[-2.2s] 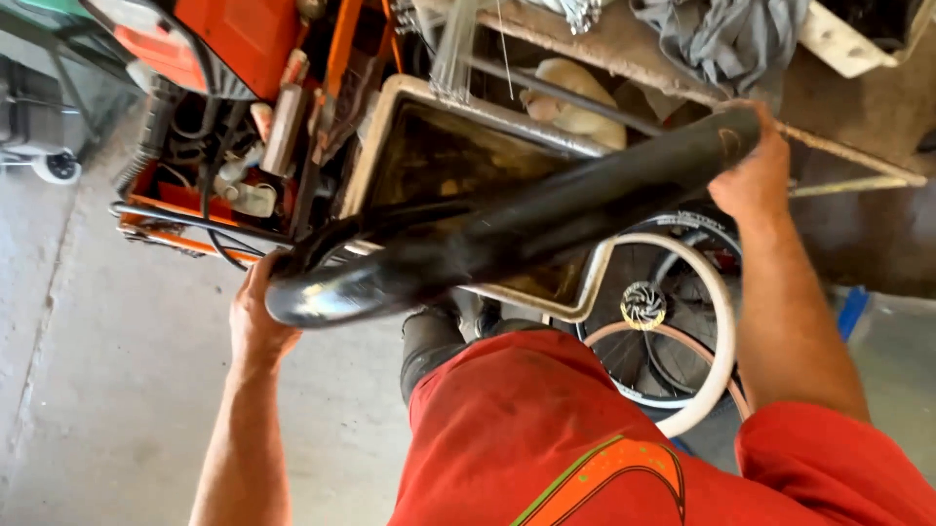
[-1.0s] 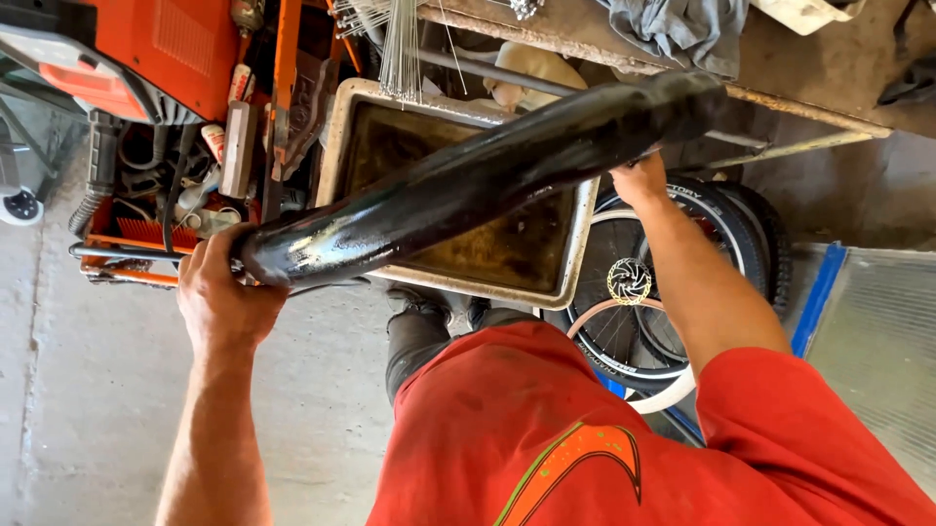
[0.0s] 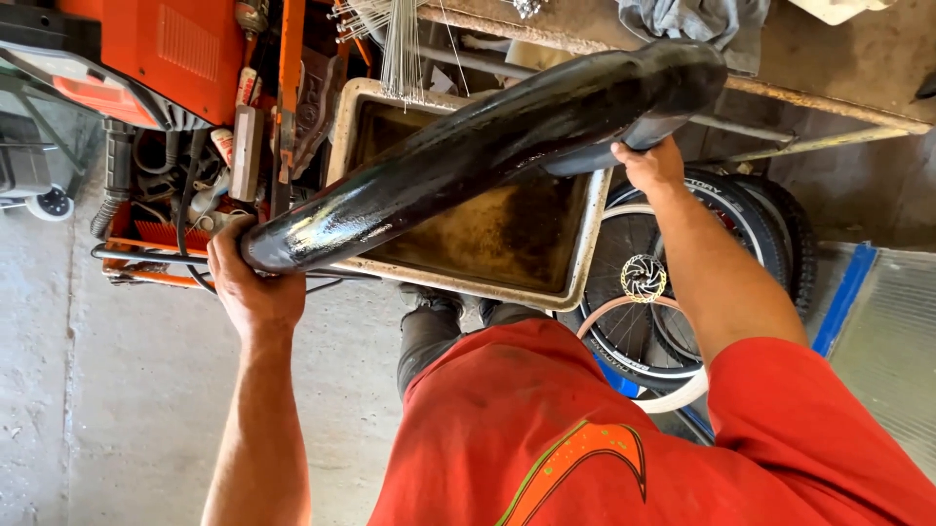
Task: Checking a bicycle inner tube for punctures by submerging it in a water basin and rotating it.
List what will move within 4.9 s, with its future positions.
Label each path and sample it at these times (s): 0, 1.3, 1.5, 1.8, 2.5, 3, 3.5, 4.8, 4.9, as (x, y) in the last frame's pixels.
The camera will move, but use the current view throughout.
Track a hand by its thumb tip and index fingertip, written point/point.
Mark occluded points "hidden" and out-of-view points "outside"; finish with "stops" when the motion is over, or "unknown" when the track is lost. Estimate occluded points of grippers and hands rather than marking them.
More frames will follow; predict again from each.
black bicycle inner tube: (483, 146) (571, 257) (618, 267) (431, 218) (428, 170) (430, 165) (427, 152) (371, 225) (383, 204)
left hand: (288, 241)/(251, 218) (431, 279)/(393, 225) (444, 282)/(404, 248) (284, 295)/(262, 273) (271, 267)/(232, 251) (262, 267)/(211, 246) (251, 264)/(190, 231) (170, 344)/(88, 291) (192, 340)/(110, 271)

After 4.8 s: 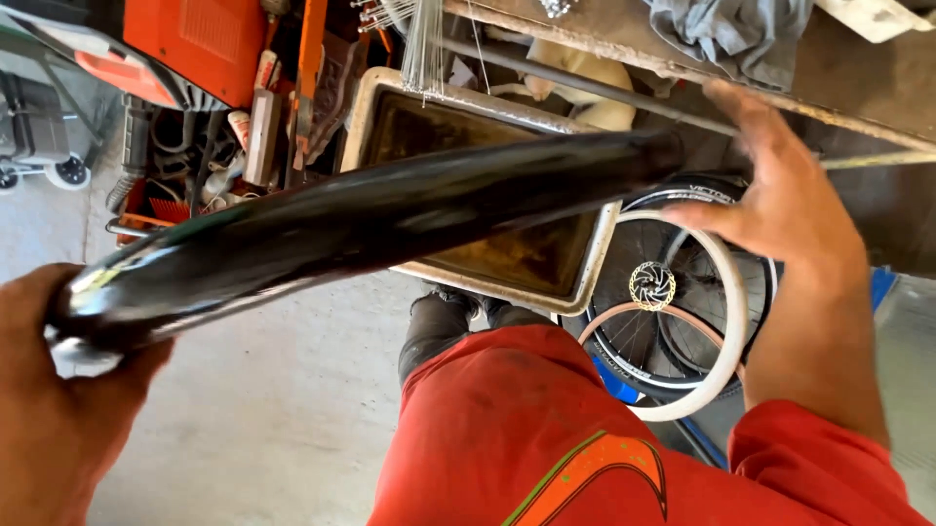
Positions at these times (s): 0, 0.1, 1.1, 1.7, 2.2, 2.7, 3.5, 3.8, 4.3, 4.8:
black bicycle inner tube: (373, 219) (386, 200) (432, 134) (467, 105) (460, 118) (525, 146) (490, 177) (496, 172) (499, 179) (509, 174)
left hand: (168, 326)/(90, 271) (189, 324)/(111, 253) (270, 269)/(206, 257) (283, 253)/(237, 237) (285, 252)/(233, 241) (304, 261)/(246, 223) (290, 268)/(237, 240) (296, 257)/(242, 231) (291, 249)/(253, 232) (297, 252)/(262, 233)
right hand: (665, 217)/(704, 93) (635, 221)/(674, 89) (617, 168)/(634, 134) (616, 165)/(639, 145) (618, 158)/(640, 143) (655, 195)/(626, 167) (614, 190)/(643, 186) (614, 189)/(641, 187) (618, 191)/(643, 189) (616, 191)/(635, 192)

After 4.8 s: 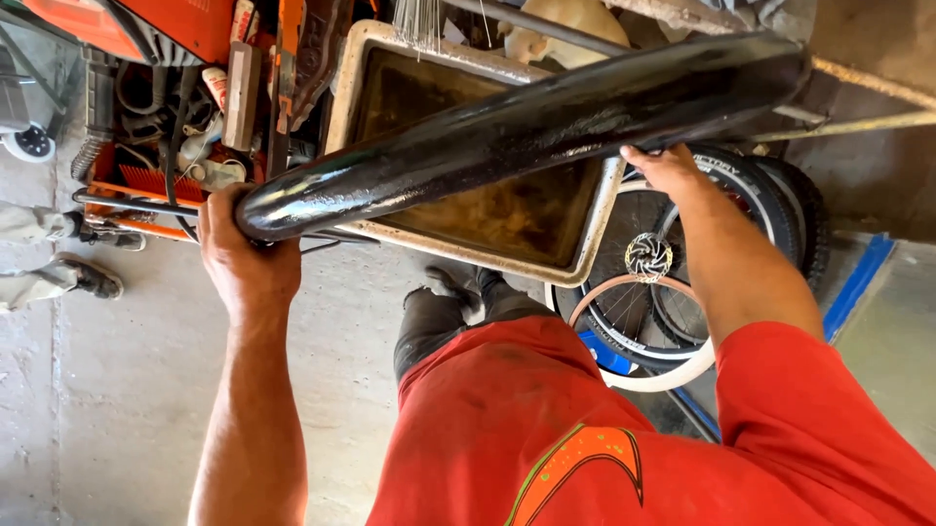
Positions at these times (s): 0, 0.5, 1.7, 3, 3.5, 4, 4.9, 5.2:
black bicycle inner tube: (519, 131) (495, 66) (500, 206) (669, 35) (659, 23) (645, 27) outside outside
left hand: (292, 214)/(253, 191) (284, 209)/(239, 180) (225, 335)/(192, 308) (290, 209)/(250, 189) (295, 206)/(251, 188) (297, 213)/(238, 188) (293, 221)/(246, 203) (296, 227)/(245, 211)
right hand: (628, 154)/(646, 155) (624, 154)/(640, 151) (692, 180)/(701, 164) (618, 130)/(649, 102) (611, 135)/(631, 108) (608, 134)/(634, 102) (602, 139)/(637, 108) (596, 140)/(636, 109)

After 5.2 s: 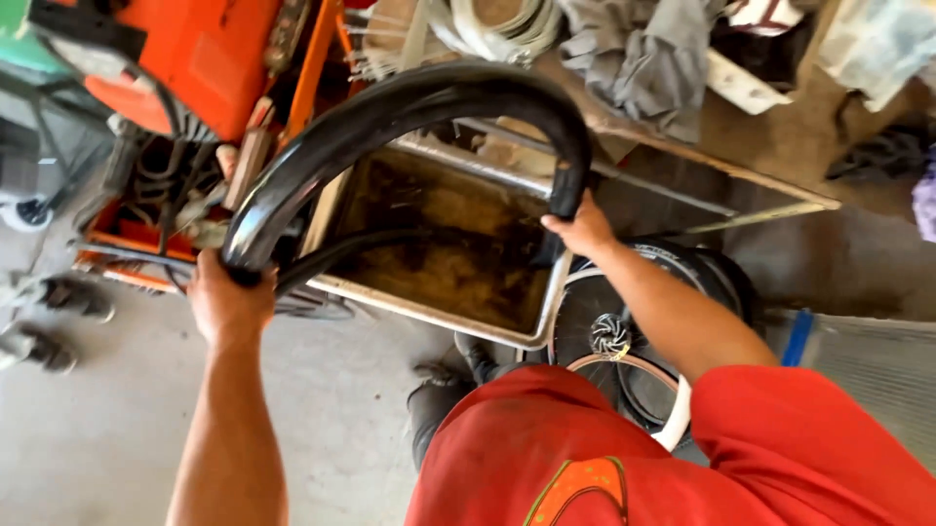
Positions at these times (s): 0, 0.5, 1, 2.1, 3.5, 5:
black bicycle inner tube: (417, 99) (415, 107) (402, 121) (401, 106) (258, 281) (312, 62)
left hand: (272, 277)/(228, 258) (273, 279)/(231, 260) (272, 284)/(232, 262) (270, 291)/(224, 267) (479, 331)/(474, 338) (508, 264)/(498, 191)
right hand: (543, 220)/(575, 198) (548, 218)/(578, 193) (549, 218)/(578, 192) (546, 214)/(574, 188) (509, 278)/(524, 218) (548, 235)/(572, 193)

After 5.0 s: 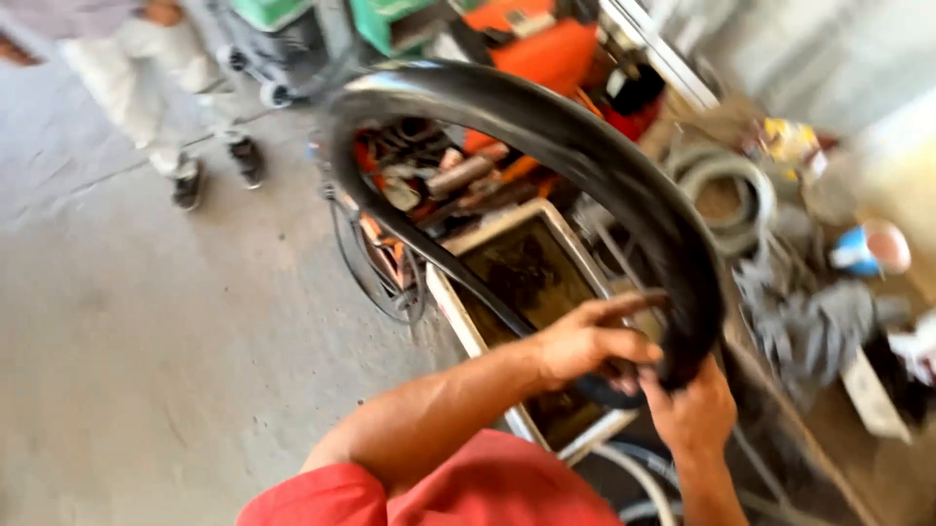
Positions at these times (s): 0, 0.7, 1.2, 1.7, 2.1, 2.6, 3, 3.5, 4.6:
black bicycle inner tube: (578, 146) (553, 118) (536, 100) (573, 141) (590, 104) (609, 139) (553, 227) (493, 243) (506, 228)
left hand: (654, 354)/(669, 305) (304, 354)/(308, 323) (294, 465)/(411, 416) (404, 439)/(396, 445) (324, 409)/(348, 409) (264, 497)/(263, 502) (218, 519)/(221, 525) (167, 517)/(172, 519) (246, 515)/(238, 516)

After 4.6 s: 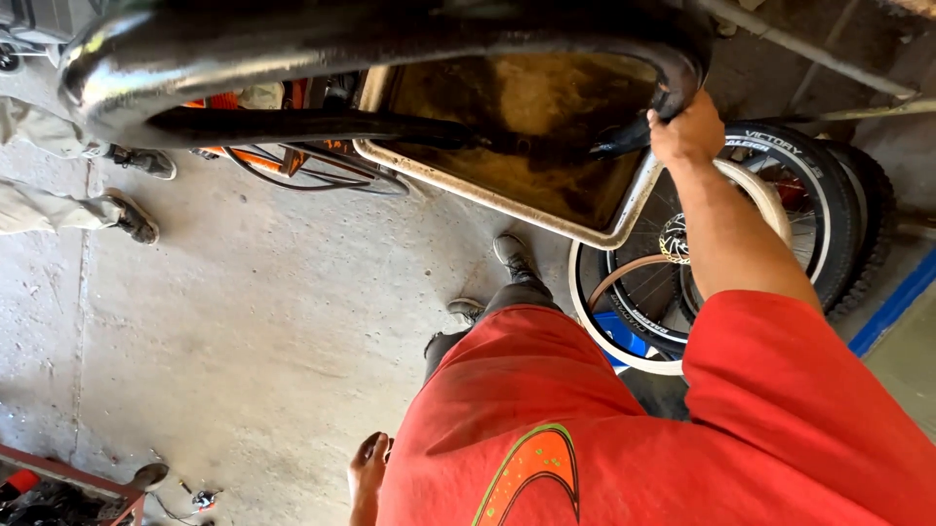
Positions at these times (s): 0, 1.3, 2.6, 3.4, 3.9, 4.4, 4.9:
black bicycle inner tube: (388, 37) (423, 115) (460, 97) (226, 366) (3, 485) outside outside
left hand: (384, 437)/(382, 436) (398, 425)/(397, 422) (378, 387)/(378, 373) (275, 467)/(288, 451) outside/(48, 490) outside outside
right hand: (648, 115)/(669, 100) (654, 106)/(692, 94) (625, 93)/(650, 50) (108, 345)/(131, 289) outside outside outside

